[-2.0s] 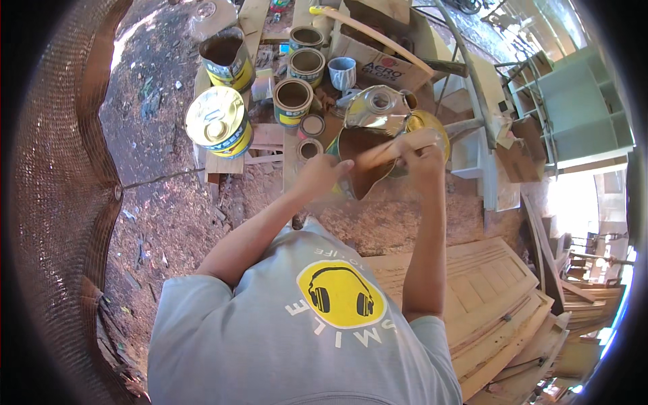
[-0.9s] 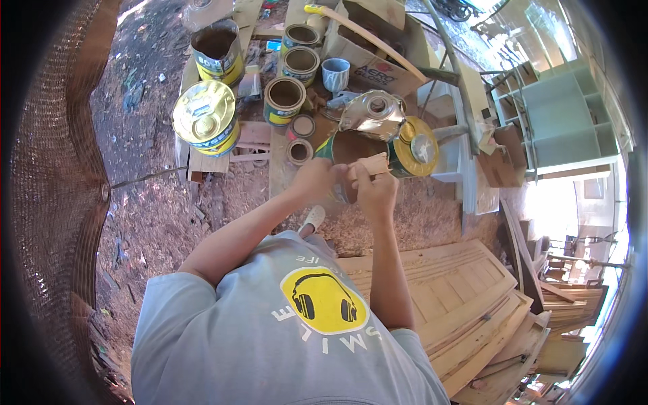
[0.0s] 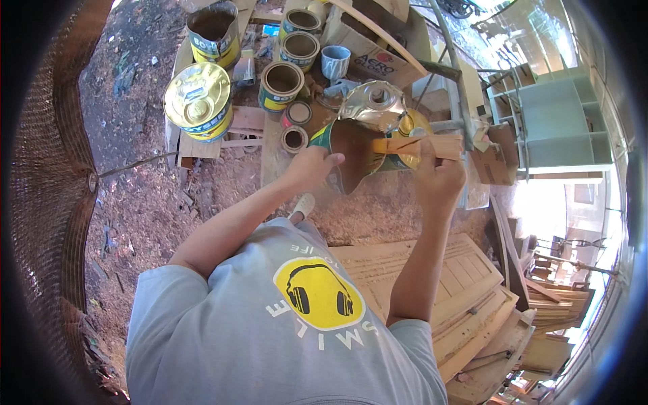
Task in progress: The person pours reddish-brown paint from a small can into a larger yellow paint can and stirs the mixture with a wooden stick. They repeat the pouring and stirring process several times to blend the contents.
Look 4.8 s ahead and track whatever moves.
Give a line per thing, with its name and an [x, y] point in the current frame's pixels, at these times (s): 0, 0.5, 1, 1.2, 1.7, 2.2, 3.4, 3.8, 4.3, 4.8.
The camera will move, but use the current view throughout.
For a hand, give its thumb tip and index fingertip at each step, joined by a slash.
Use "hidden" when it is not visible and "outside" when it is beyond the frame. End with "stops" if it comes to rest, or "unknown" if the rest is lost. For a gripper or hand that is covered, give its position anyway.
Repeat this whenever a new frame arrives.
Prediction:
wooden stirring stick: [416, 147] [406, 141] [377, 147] [381, 147] [403, 145] [394, 140] [412, 139] [370, 144] [388, 145] [376, 146]
right hand: [426, 141]/[426, 142] [416, 135]/[414, 140] [375, 144]/[376, 148] [380, 143]/[382, 146] [409, 139]/[410, 145] [403, 134]/[400, 139] [417, 135]/[419, 138] [370, 141]/[372, 146] [392, 140]/[395, 142] [373, 143]/[376, 145]

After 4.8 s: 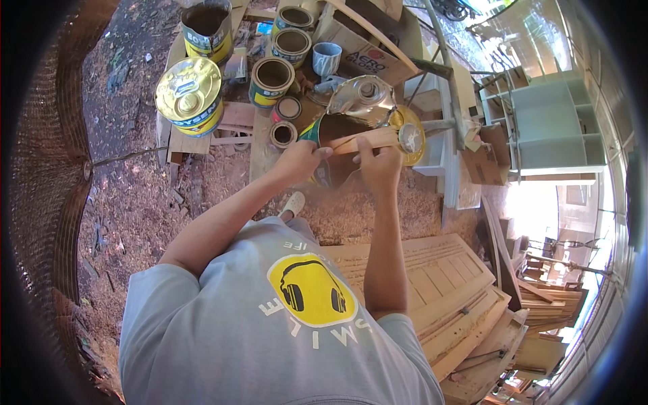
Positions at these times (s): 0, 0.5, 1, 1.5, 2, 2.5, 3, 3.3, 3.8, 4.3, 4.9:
wooden stirring stick: [364, 141] [371, 135] [361, 141] [359, 135] [373, 132] [365, 142] [368, 139] [364, 147] [370, 135] [357, 152] [381, 141]
right hand: [361, 138]/[365, 140] [372, 134]/[371, 132] [355, 143]/[357, 144] [355, 137]/[353, 137] [367, 127]/[367, 129] [367, 139]/[367, 140] [370, 139]/[368, 138] [366, 142]/[366, 141] [366, 136]/[367, 137] [359, 149]/[361, 151] [385, 136]/[385, 141]

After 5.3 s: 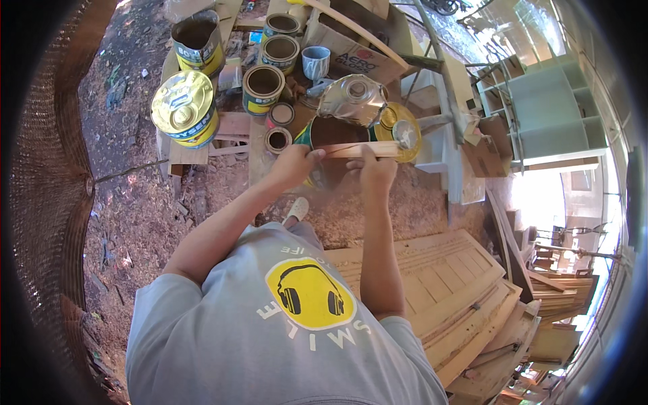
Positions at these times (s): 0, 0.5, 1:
wooden stirring stick: [357, 150] [417, 163] [426, 163]
right hand: [370, 147]/[365, 149] [466, 187]/[459, 182] [478, 189]/[468, 184]

